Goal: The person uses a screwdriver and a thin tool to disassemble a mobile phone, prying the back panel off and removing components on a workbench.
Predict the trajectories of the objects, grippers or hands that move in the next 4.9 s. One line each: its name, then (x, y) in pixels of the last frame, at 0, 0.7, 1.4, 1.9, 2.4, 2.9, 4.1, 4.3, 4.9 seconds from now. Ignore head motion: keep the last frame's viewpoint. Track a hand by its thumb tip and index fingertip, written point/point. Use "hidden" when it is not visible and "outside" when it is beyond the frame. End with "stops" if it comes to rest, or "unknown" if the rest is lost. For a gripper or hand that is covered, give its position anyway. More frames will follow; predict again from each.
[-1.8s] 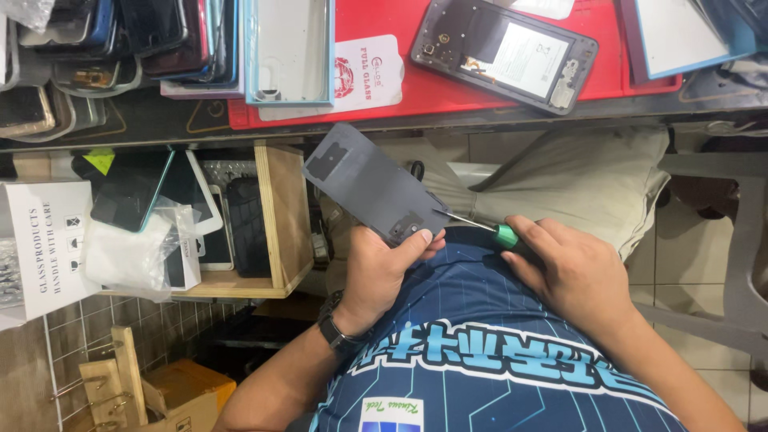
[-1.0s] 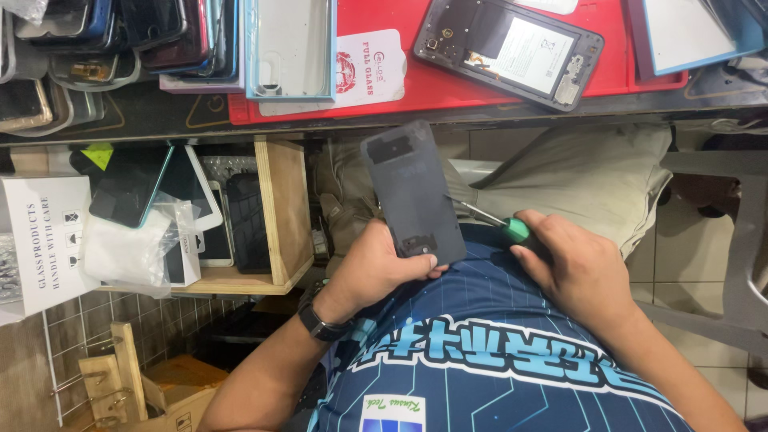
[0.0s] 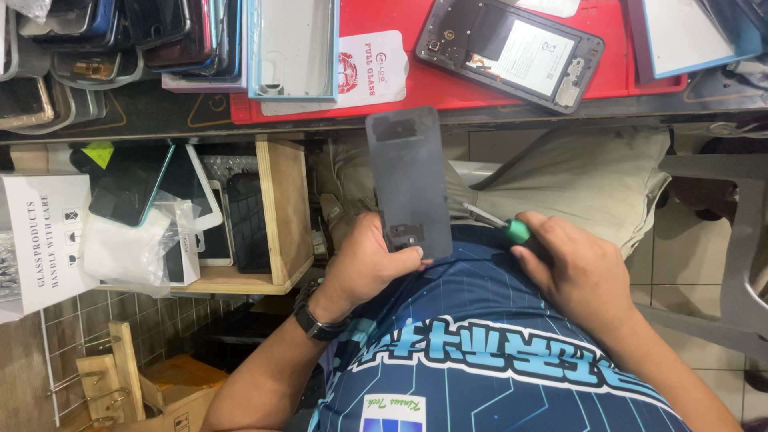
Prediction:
dark gray phone back panel: (409, 184) (434, 203) (437, 197) (442, 198) (445, 200) (445, 203) (411, 212) (397, 212) (401, 226)
green and black electric screwdriver: (523, 233) (527, 212) (488, 212) (480, 206) (487, 202) (499, 197) (500, 223) stops
left hand: (420, 251)/(431, 245) (386, 188)/(387, 184) (410, 174)/(413, 136) (424, 178)/(432, 139) (423, 179)/(433, 143) (421, 181)/(429, 143) (409, 190)/(422, 184) (397, 188)/(411, 177) (402, 204)/(414, 189)
right hand: (515, 251)/(521, 220) (516, 231)/(520, 187) (483, 236)/(488, 185) (476, 229)/(481, 181) (482, 222)/(490, 178) (494, 216)/(502, 173) (494, 242)/(500, 198) stops

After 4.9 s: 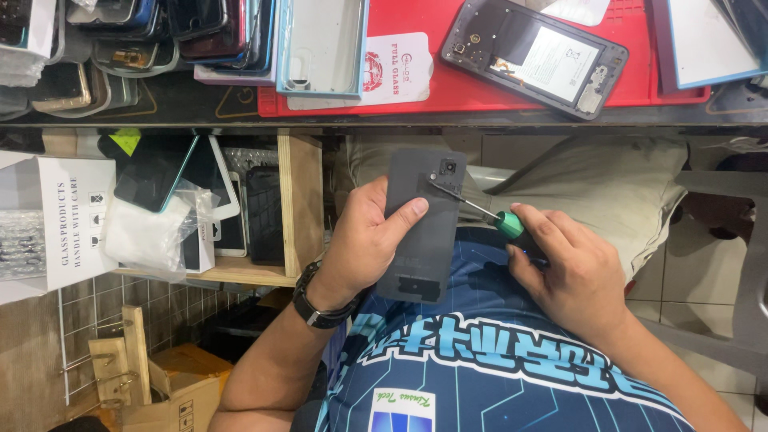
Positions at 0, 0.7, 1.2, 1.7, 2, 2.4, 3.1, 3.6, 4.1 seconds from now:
dark gray phone back panel: (420, 224) (417, 225) (416, 224) (419, 225) (418, 215) (450, 196) (503, 178) (539, 162) (522, 172)
green and black electric screwdriver: (515, 228) (546, 220) (548, 215) (546, 213) (548, 211) (544, 220) (595, 226) (612, 220) (608, 225)
left hand: (423, 202)/(435, 189) (421, 208)/(429, 189) (423, 216)/(430, 188) (421, 212)/(433, 185) (407, 190)/(430, 178) (433, 190)/(454, 178) (479, 241)/(480, 233) (474, 243)/(477, 218) (482, 250)/(476, 241)
right hand: (510, 251)/(515, 206) (535, 233)/(551, 194) (536, 230)/(552, 192) (535, 228)/(550, 191) (539, 227)/(552, 189) (511, 252)/(520, 200) (539, 229)/(557, 216) (551, 224)/(570, 216) (552, 228)/(568, 221)

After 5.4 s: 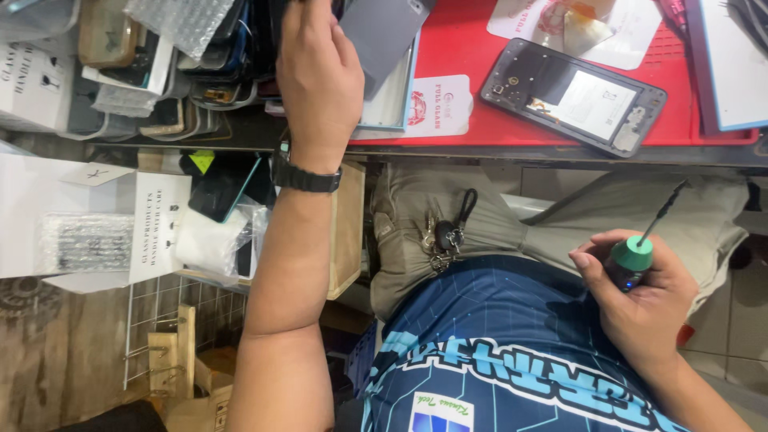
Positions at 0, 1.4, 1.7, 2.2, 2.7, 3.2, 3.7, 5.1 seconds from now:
dark gray phone back panel: (382, 34) (422, 16) stops
green and black electric screwdriver: (630, 258) (616, 372) (625, 373) outside (660, 350) (627, 382) (636, 378) (643, 380)
left hand: (336, 27)/outside (531, 349)/(517, 343) (531, 347)/(520, 342) (492, 283)/(479, 293) (586, 335)/(602, 298) (561, 362)/(544, 356) (565, 361)/(556, 355) (576, 374)/(567, 356)
right hand: (581, 253)/(595, 247) (635, 407)/(628, 349) (644, 410)/(634, 348) (739, 363)/(761, 315) (669, 385)/(679, 341) (640, 412)/(645, 362) (650, 411)/(655, 364) (654, 410)/(665, 361)

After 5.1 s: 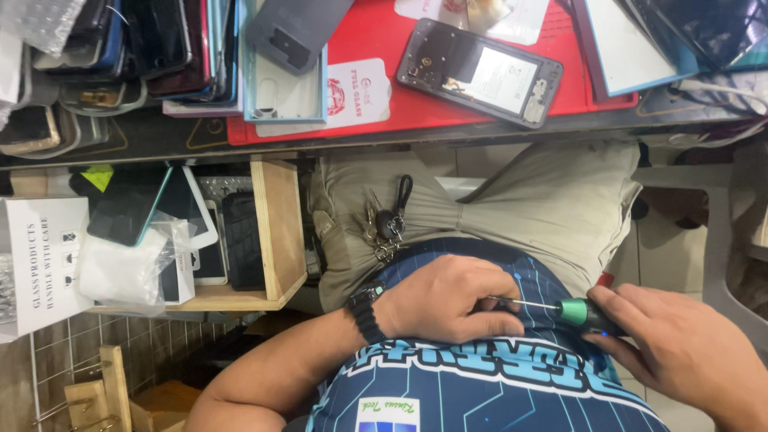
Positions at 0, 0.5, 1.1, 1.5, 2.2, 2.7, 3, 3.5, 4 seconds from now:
green and black electric screwdriver: (581, 313) (575, 303) (561, 312) (559, 317) (555, 309) (555, 306) (558, 305) (567, 304) (585, 290)
left hand: (514, 323)/(504, 308) (512, 309)/(504, 308) (501, 307)/(483, 308) (490, 310)/(473, 314) (491, 301)/(474, 317) (477, 297)/(449, 311) (477, 297)/(444, 307) (483, 294)/(453, 307) (463, 263)/(473, 294)
right hand: (593, 338)/(596, 292) (597, 313)/(599, 276) (571, 323)/(580, 284) (595, 328)/(579, 291) (586, 315)/(585, 286) (592, 308)/(588, 284) (595, 307)/(589, 283) (607, 302)/(599, 286) (613, 293)/(608, 267)

